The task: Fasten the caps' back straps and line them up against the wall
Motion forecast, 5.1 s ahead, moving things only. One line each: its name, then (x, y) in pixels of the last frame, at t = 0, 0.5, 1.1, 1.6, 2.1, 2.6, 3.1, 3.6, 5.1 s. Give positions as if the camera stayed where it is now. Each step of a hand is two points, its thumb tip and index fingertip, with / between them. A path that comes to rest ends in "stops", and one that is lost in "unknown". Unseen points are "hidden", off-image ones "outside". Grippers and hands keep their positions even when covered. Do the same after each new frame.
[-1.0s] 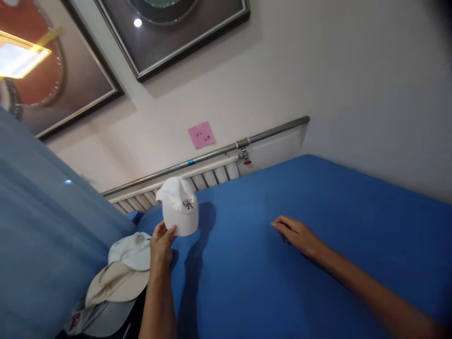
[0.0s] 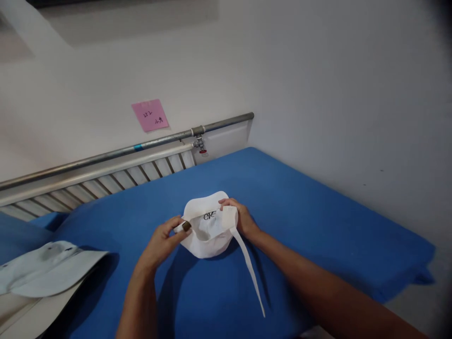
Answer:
white cap with CK logo: (208, 225) (200, 228) (209, 232) (207, 228) (208, 229) (207, 230) (207, 232) stops
left hand: (191, 231)/(191, 229) (178, 234)/(179, 233) (194, 230)/(197, 230) (191, 228)/(191, 229) (187, 229)/(188, 230) (188, 229)/(189, 232) stops
right hand: (223, 213)/(221, 211) (226, 254)/(211, 254) (203, 214)/(202, 223) (203, 220)/(201, 226) (205, 227)/(208, 234) (206, 230)/(209, 236) (206, 231)/(209, 238) (206, 230)/(209, 237) (203, 233)/(203, 234)

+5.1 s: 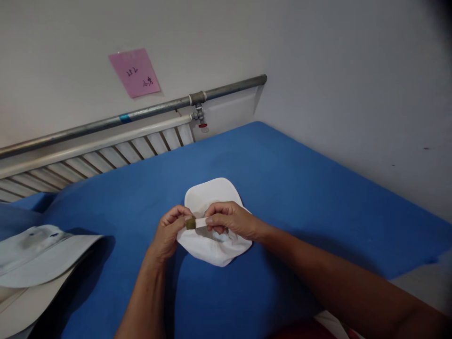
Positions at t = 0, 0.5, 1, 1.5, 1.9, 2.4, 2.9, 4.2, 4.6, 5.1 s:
white cap with CK logo: (214, 223) (216, 223) (217, 223) (217, 224) (218, 225) (219, 226) (216, 227) (216, 232) stops
left hand: (192, 215)/(189, 218) (193, 215)/(190, 217) (196, 228)/(194, 219) (199, 231)/(196, 222) (202, 234)/(200, 225) (200, 234)/(198, 225) (195, 231)/(190, 224) (196, 236)/(192, 240) (201, 242)/(194, 247) (201, 243)/(193, 248)
right hand: (207, 220)/(207, 222) (203, 225)/(200, 223) (211, 223)/(206, 214) (219, 227)/(209, 219) (218, 227)/(209, 222) (231, 228)/(218, 225) (235, 222)/(225, 222) (209, 238)/(211, 241) (212, 243)/(216, 248) (210, 245)/(217, 248)

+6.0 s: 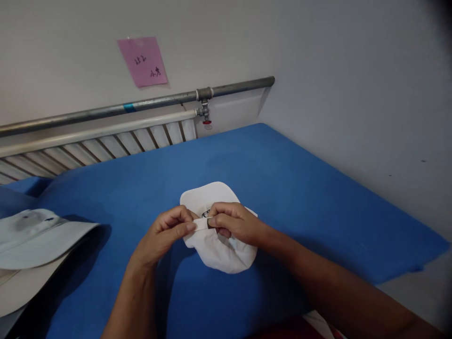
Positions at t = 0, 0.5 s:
left hand: (194, 223)/(190, 230) (203, 228)/(201, 229)

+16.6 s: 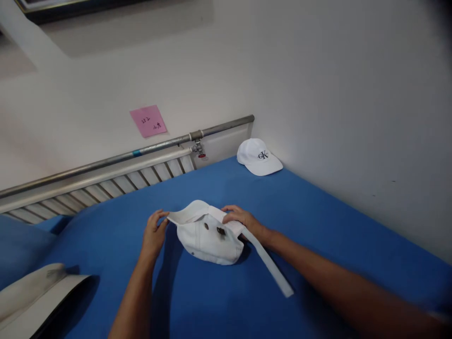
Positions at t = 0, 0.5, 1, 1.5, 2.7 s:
pale blue-white cap with small logo: (208, 234) (201, 243) (189, 245) (191, 247) (187, 245)
left hand: (169, 220)/(170, 215) (203, 266)/(204, 258) (181, 243)/(180, 242) (185, 245)/(186, 242) (186, 244)/(188, 245)
right hand: (229, 229)/(222, 222) (221, 239)/(222, 238) (209, 279)/(205, 281) (198, 226)/(197, 231) (188, 241)/(193, 240)

